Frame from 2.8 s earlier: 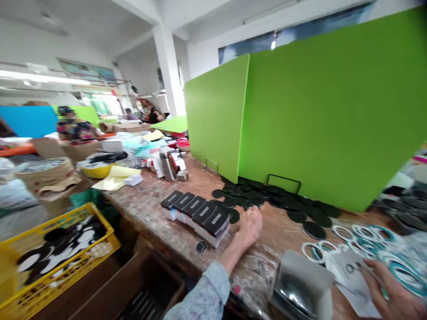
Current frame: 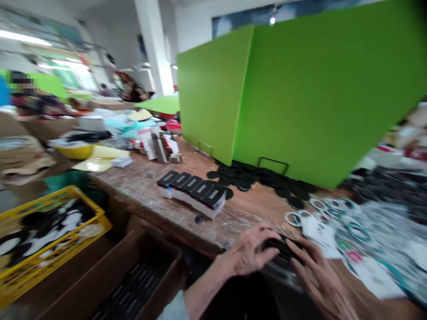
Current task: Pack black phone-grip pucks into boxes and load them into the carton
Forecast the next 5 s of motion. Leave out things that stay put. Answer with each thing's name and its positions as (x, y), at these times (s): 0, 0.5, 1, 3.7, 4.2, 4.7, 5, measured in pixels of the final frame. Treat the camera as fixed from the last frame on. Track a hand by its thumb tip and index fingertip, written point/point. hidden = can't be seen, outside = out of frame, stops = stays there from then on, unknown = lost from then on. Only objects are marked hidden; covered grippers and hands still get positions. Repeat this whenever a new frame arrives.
black and white product box: (284, 253) (279, 244) (270, 242) hidden hidden hidden hidden
left hand: (280, 257)/(287, 242) (273, 253)/(282, 243) (275, 246)/(278, 237) unknown
right hand: (296, 265)/(288, 245) (300, 266)/(289, 242) (292, 259)/(302, 230) (362, 199)/(360, 187) (373, 201)/(378, 195) (348, 186)/(359, 184) (352, 187)/(355, 179)

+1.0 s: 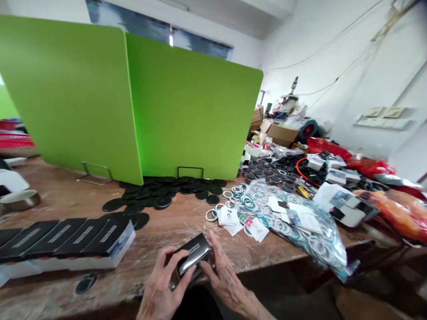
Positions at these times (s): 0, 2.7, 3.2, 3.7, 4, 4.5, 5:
bagged black puck: hidden hidden hidden (245, 175) (245, 173) (232, 189) (232, 188)
right hand: (208, 263)/(210, 232) (249, 185)/(247, 177) (254, 184)/(255, 180) (243, 178)/(248, 174) (243, 179)/(244, 173) (243, 180)/(242, 179) (267, 178)/(270, 176)

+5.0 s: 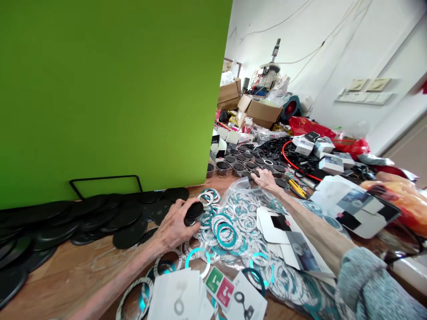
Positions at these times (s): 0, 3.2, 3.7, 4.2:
bagged black puck: (193, 213) hidden hidden outside
bagged black puck: hidden hidden (224, 175) (184, 188)
left hand: (198, 222)/(200, 202) (228, 201)/(224, 203) (222, 170)/(223, 173) (179, 184)/(182, 185)

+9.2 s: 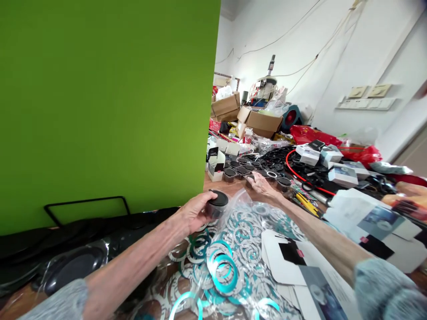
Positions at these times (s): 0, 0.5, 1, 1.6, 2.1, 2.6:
bagged black puck: (217, 202) (84, 239) hidden hidden hidden hidden
bagged black puck: (252, 178) (239, 221) outside hidden hidden hidden
left hand: (220, 196)/(217, 196) (97, 221)/(107, 213) unknown

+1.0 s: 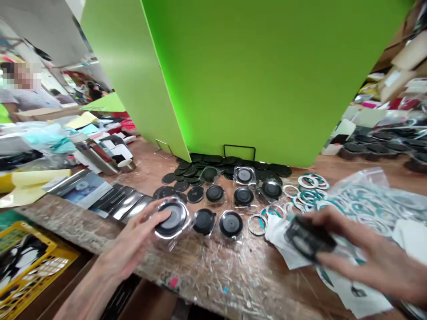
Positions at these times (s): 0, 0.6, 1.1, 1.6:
bagged black puck: (171, 219) (179, 208) (186, 197) (184, 199)
bagged black puck: (308, 238) (255, 258) (259, 247) (259, 247)
left hand: (174, 212)/(172, 199) (178, 204)/(177, 202) (183, 201)/(180, 194) (204, 256)/(203, 242)
right hand: (309, 269)/(299, 242) (256, 274)/(249, 252) (327, 282)/(320, 256) (333, 250)/(327, 246)

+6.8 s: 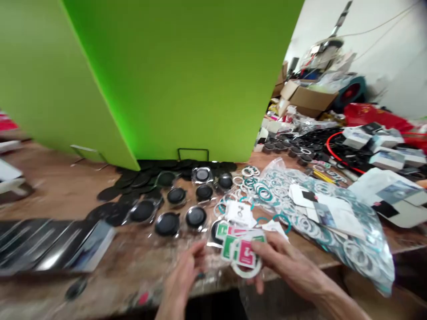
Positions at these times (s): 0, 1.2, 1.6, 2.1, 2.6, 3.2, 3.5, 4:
stack of green and pink wipe packets: (242, 247) (161, 279) (156, 267) (148, 273) (157, 281) (158, 277) (165, 283) (146, 282)
green and pink wipe packet: hidden hidden hidden hidden hidden (157, 264) (168, 257) (159, 235)
white ring: (246, 260) (162, 286) (157, 265) (153, 272) (161, 279) (187, 226) (188, 225) hidden
left hand: (194, 251)/(198, 246) (164, 270)/(167, 265) (155, 255)/(163, 255) (147, 265)/(153, 257) (154, 272)/(160, 264) (156, 262)/(161, 265) (166, 272)/(170, 259) (147, 272)/(152, 279)
right hand: (254, 240)/(248, 258) (201, 219)/(200, 224) (173, 258)/(171, 266) (166, 256)/(168, 245) (172, 259)/(169, 258) (191, 225)/(188, 222) (181, 244)/(181, 251) (169, 225)/(165, 223)

